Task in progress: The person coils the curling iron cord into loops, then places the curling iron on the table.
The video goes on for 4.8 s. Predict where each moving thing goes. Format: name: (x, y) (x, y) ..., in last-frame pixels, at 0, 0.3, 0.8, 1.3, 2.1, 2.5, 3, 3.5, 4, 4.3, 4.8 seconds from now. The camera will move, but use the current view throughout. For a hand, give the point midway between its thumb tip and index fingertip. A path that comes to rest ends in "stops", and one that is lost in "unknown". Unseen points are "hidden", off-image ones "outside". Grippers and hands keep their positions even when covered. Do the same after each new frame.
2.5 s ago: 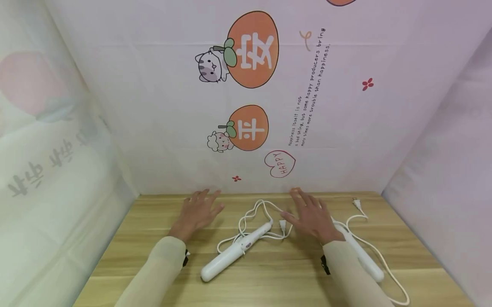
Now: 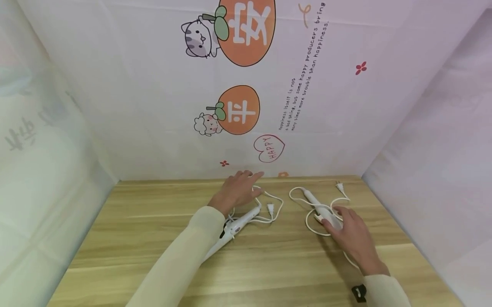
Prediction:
white curling iron with cord: (327, 216) (327, 216) (327, 216) (329, 218) (334, 220) (330, 222) (333, 223) (336, 225) (343, 225) (341, 226) (324, 224)
left hand: (268, 182) (274, 184) (286, 186) (290, 187) (296, 192) (294, 194) (300, 199) (303, 203) (307, 203) (304, 205) (286, 207)
right hand: (334, 214) (339, 219) (342, 226) (342, 230) (351, 231) (348, 231) (351, 231) (355, 233) (364, 232) (365, 233) (349, 229)

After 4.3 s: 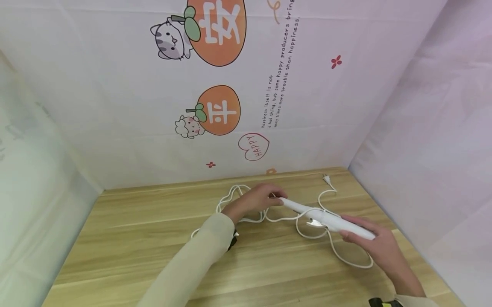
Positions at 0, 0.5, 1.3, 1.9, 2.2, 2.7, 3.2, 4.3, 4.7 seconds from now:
white curling iron with cord: (327, 219) (310, 218) (278, 215) (258, 211) (249, 211) (241, 213) (241, 216) (247, 212) (253, 198)
left hand: (290, 201) (272, 204) (241, 208) (223, 208) (213, 211) (209, 213) (230, 211) (192, 206) (204, 211)
right hand: (350, 225) (334, 222) (301, 217) (282, 210) (272, 210) (263, 211) (262, 213) (272, 210) (280, 201)

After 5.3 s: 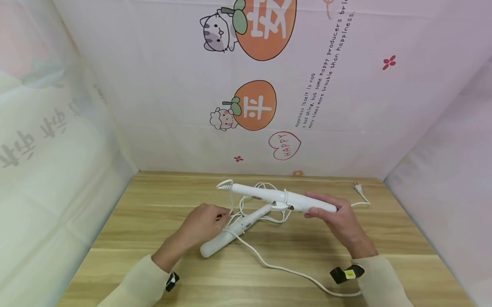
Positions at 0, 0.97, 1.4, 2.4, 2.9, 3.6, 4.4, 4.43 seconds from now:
white curling iron with cord: (284, 199) (281, 223) (283, 210) (293, 202) (289, 221) (290, 207) (294, 200) (292, 203)
left hand: (236, 219) (239, 196) (239, 207) (242, 206) (248, 197) (253, 211) stops
right hand: (313, 203) (310, 221) (315, 214) (320, 207) (318, 220) (319, 211) stops

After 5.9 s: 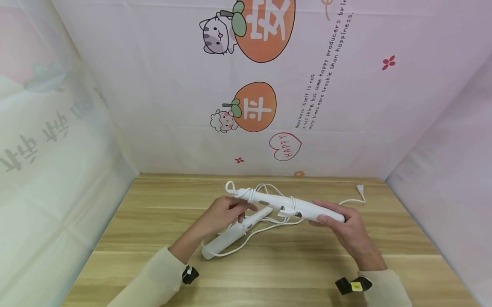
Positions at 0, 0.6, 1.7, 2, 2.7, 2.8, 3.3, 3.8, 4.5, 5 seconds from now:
white curling iron with cord: (292, 206) (298, 196) (287, 225) (290, 220) (300, 198) (299, 198) (294, 206) (285, 228) (290, 220) (292, 207)
left hand: (258, 209) (251, 222) (251, 204) (254, 211) (263, 216) (263, 218) (254, 218) (253, 206) (254, 215) (260, 222)
right hand: (322, 210) (323, 204) (317, 224) (321, 219) (327, 203) (327, 204) (321, 210) (316, 226) (323, 221) (323, 210)

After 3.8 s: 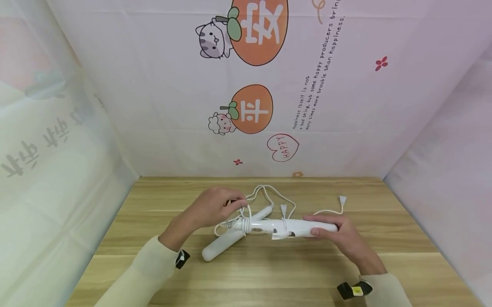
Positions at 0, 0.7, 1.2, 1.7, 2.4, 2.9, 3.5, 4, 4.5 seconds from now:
white curling iron with cord: (283, 228) (287, 220) (289, 207) (295, 201) (287, 229) (291, 224) (294, 207) (295, 204) (286, 226)
left hand: (251, 207) (253, 215) (258, 222) (257, 220) (255, 208) (259, 215) (269, 221) (259, 219) (253, 204)
right hand: (314, 225) (320, 219) (320, 209) (323, 207) (319, 226) (324, 222) (324, 211) (323, 210) (315, 224)

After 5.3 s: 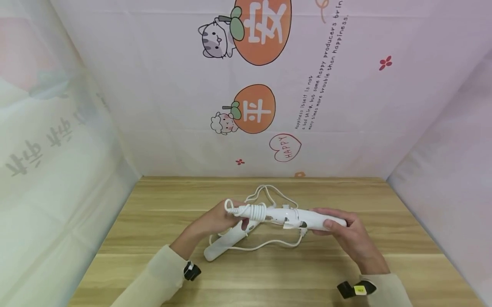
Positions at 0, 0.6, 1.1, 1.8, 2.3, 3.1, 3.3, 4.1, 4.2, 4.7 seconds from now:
white curling iron with cord: (292, 217) (291, 210) (293, 204) (290, 203) (286, 215) (281, 229) (283, 218) (289, 204) (290, 205) (285, 224)
left hand: (254, 219) (266, 219) (262, 228) (263, 238) (253, 214) (255, 214) (256, 215) (261, 220) (262, 218) (259, 205)
right hand: (325, 217) (322, 211) (320, 208) (317, 206) (313, 216) (315, 223) (318, 216) (317, 206) (318, 208) (313, 220)

